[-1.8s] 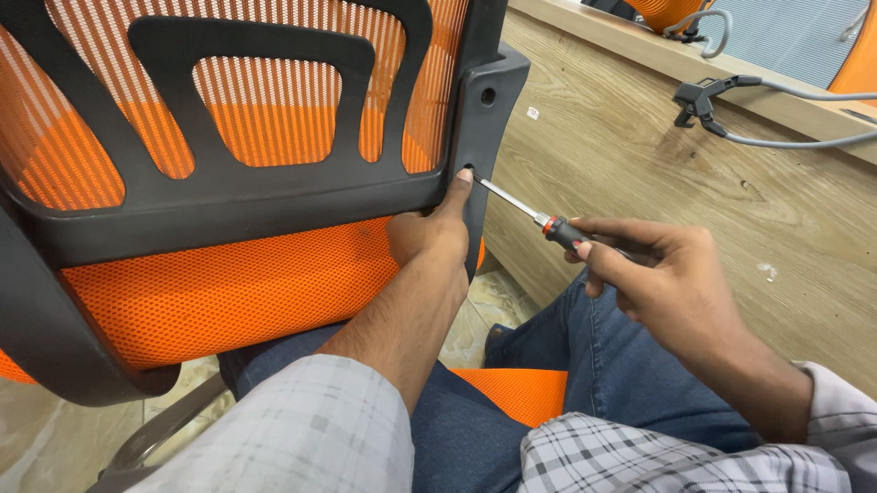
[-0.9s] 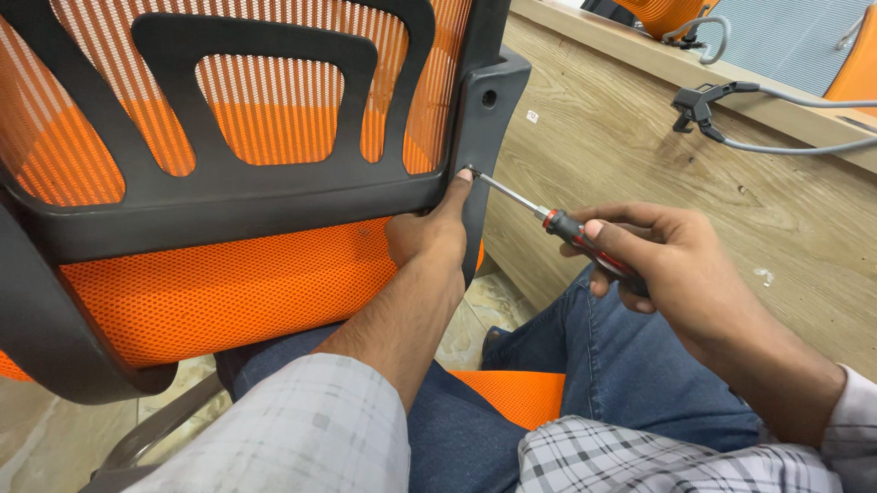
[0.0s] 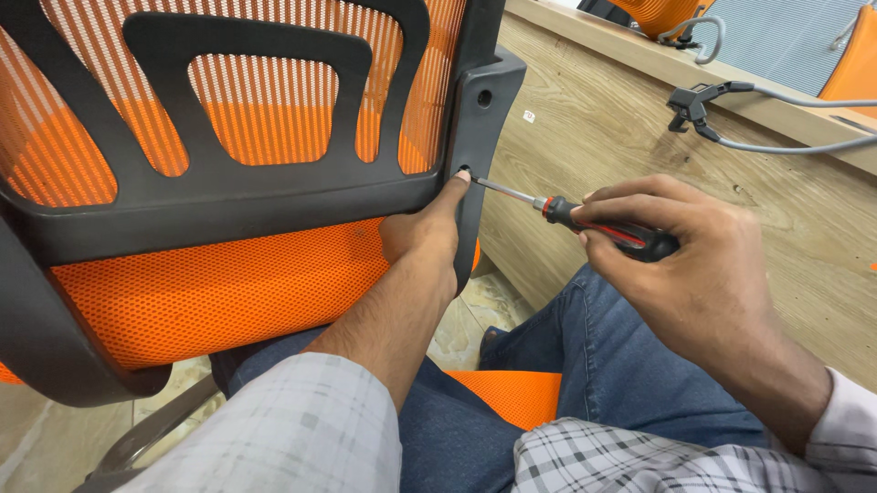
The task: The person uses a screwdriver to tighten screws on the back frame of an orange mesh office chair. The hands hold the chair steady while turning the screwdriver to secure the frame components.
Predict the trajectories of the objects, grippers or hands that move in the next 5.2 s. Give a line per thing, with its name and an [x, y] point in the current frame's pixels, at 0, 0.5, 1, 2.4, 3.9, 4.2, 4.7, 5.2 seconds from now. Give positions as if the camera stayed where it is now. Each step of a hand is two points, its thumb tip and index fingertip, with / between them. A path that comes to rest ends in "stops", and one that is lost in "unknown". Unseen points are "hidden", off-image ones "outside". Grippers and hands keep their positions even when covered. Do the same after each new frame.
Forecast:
black and red screwdriver: [562, 211] [563, 213] [563, 219] [567, 189] [552, 229] [555, 231] stops
left hand: [468, 180]/[437, 205] [468, 179]/[438, 203] [468, 176]/[439, 198] [465, 175]/[438, 194] [468, 165]/[454, 180] [471, 173]/[446, 187] stops
right hand: [592, 240]/[587, 220] [594, 239]/[585, 225] [613, 219]/[593, 221] [622, 209]/[639, 167] [581, 258]/[569, 225] [607, 240]/[570, 233] [575, 266]/[571, 250] [593, 231]/[562, 250]

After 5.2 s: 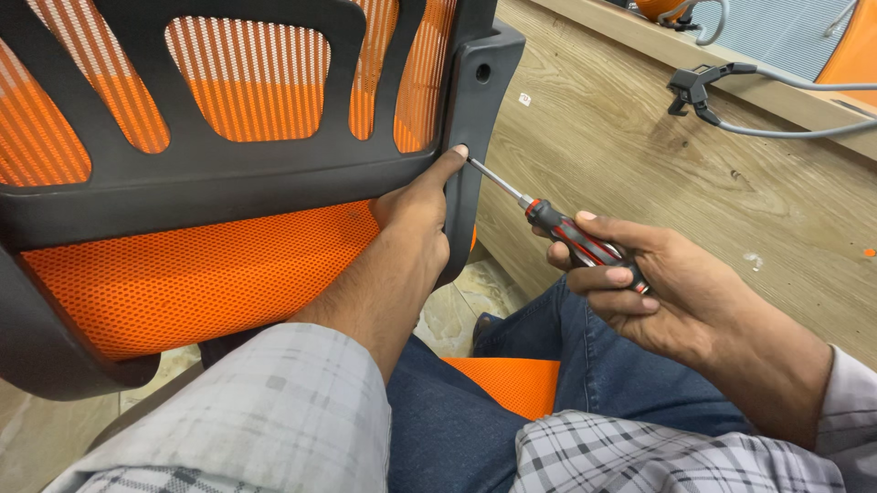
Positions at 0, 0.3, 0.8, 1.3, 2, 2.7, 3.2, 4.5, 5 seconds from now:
right hand: [589, 215]/[557, 235] [553, 248]/[551, 233] [577, 213]/[531, 229] [561, 242]/[568, 217] [568, 247]/[574, 227] [561, 239]/[557, 248] [555, 231]/[548, 247] [563, 233]/[553, 239] [566, 233]/[558, 241]

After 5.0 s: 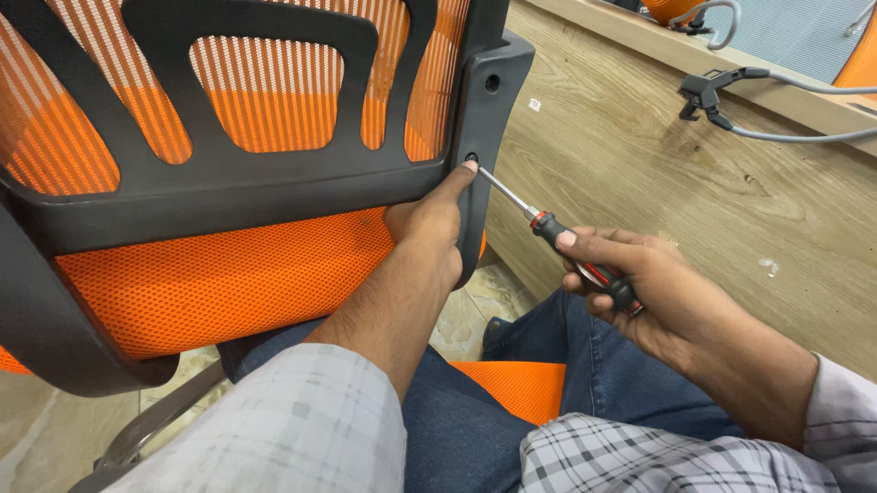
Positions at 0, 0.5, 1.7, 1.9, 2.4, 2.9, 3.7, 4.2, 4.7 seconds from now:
black and red screwdriver: [554, 233] [552, 230] [551, 231] [547, 233] [550, 227] [556, 219] [557, 215] stops
right hand: [576, 239]/[567, 247] [563, 239]/[556, 238] [585, 223]/[544, 241] [586, 237]/[562, 256] [583, 218]/[544, 241] [581, 244]/[575, 219] [591, 245]/[586, 212] [621, 210]/[584, 224] [598, 245]/[599, 220]

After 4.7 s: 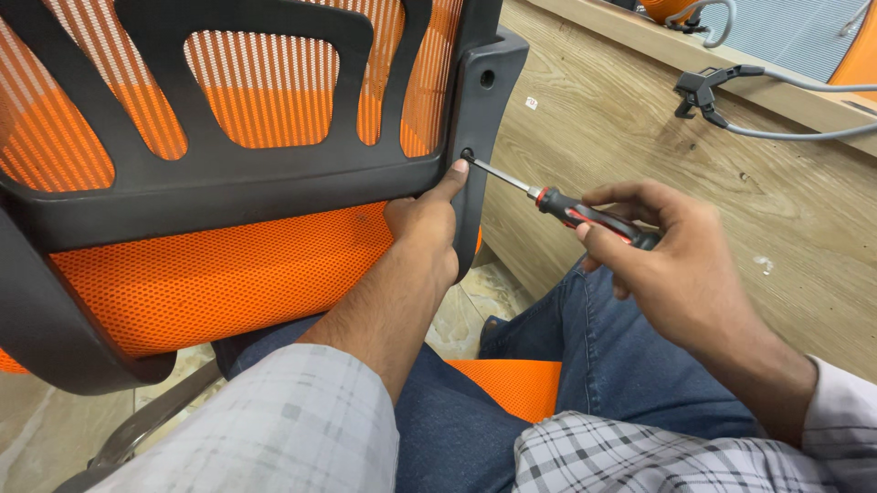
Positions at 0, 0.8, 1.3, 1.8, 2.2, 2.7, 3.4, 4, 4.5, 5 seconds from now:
black and red screwdriver: [559, 205] [553, 214] [553, 218] [551, 213] [553, 219] [550, 218] [553, 210] [557, 210] [552, 219] [546, 220]
left hand: [464, 166]/[439, 182] [464, 168]/[435, 180] [464, 169]/[434, 182] [460, 168]/[432, 182] [463, 164]/[437, 179] [463, 169]/[436, 186] [464, 170]/[432, 187] [468, 166]/[464, 179] [448, 166]/[462, 176] [467, 163]/[446, 176]
right hand: [598, 241]/[598, 216] [590, 243]/[588, 216] [618, 224]/[580, 238] [600, 210]/[574, 221] [580, 231]/[562, 235] [604, 212]/[567, 234] [610, 208]/[584, 203] [609, 218]/[592, 214] [576, 235]/[563, 221] [602, 216]/[564, 236]

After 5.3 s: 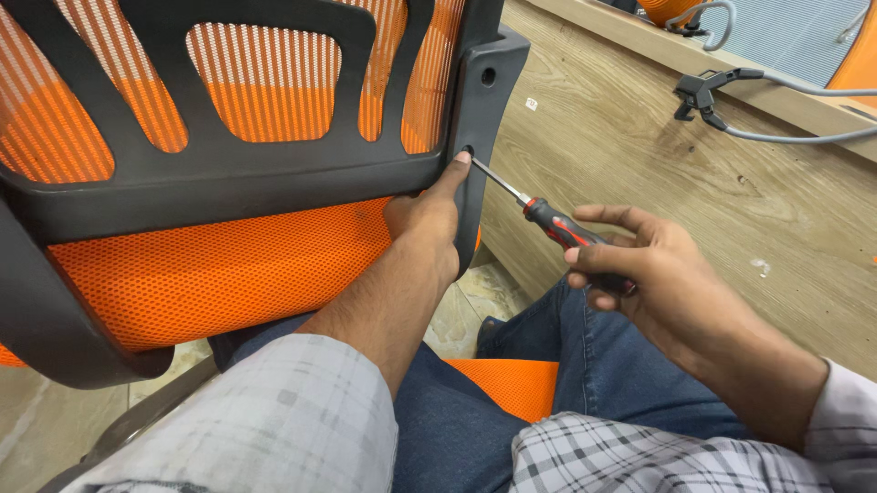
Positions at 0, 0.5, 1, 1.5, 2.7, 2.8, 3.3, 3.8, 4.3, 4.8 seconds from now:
black and red screwdriver: [548, 219] [551, 216] [564, 200] [568, 201] [571, 190] [570, 190] [566, 191] [562, 203] [549, 215] [547, 215]
left hand: [467, 162]/[435, 188] [469, 160]/[443, 177] [468, 165]/[457, 192] [483, 215]/[448, 197] [488, 230]/[469, 141] [492, 233]/[470, 139] [500, 229]/[439, 146] [495, 231]/[441, 150] [498, 240]/[447, 146] [506, 239]/[445, 146]
right hand: [580, 241]/[571, 212] [608, 213]/[565, 228] [604, 223]/[616, 187] [623, 201]/[602, 206] [619, 222]/[621, 185] [618, 218]/[626, 181] [607, 216]/[609, 195] [617, 209]/[595, 239] [546, 237]/[551, 243] [540, 212]/[543, 249]

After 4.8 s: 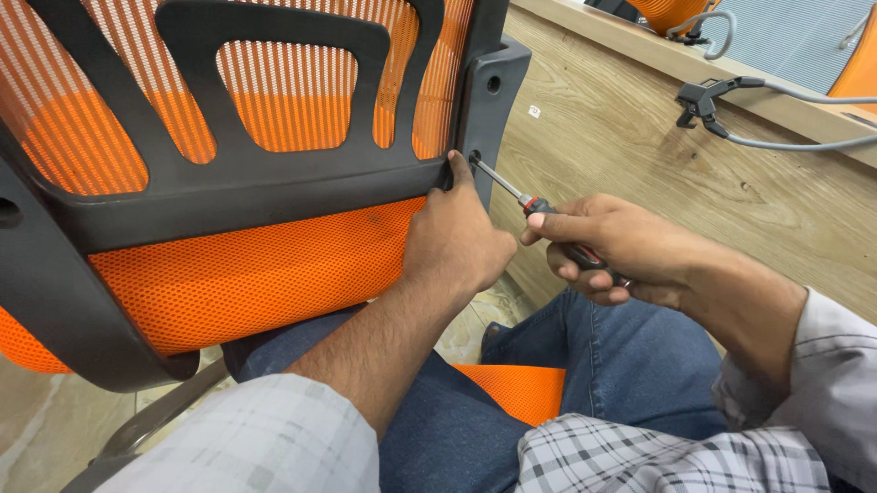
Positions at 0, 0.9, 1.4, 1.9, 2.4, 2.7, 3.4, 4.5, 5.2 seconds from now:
left hand: [505, 241]/[445, 149] [493, 230]/[446, 146] [496, 238]/[446, 149] [493, 235]/[447, 145] [494, 237]/[448, 149] [497, 237]/[446, 148] [494, 233]/[444, 151] [496, 238]/[447, 152] [487, 233]/[449, 155]
right hand: [538, 215]/[541, 251] [546, 220]/[554, 214] [561, 203]/[525, 235] [548, 229]/[542, 228] [539, 217]/[537, 246] [557, 212]/[531, 243] [549, 229]/[568, 223] [549, 221]/[545, 257] [544, 237]/[565, 251]

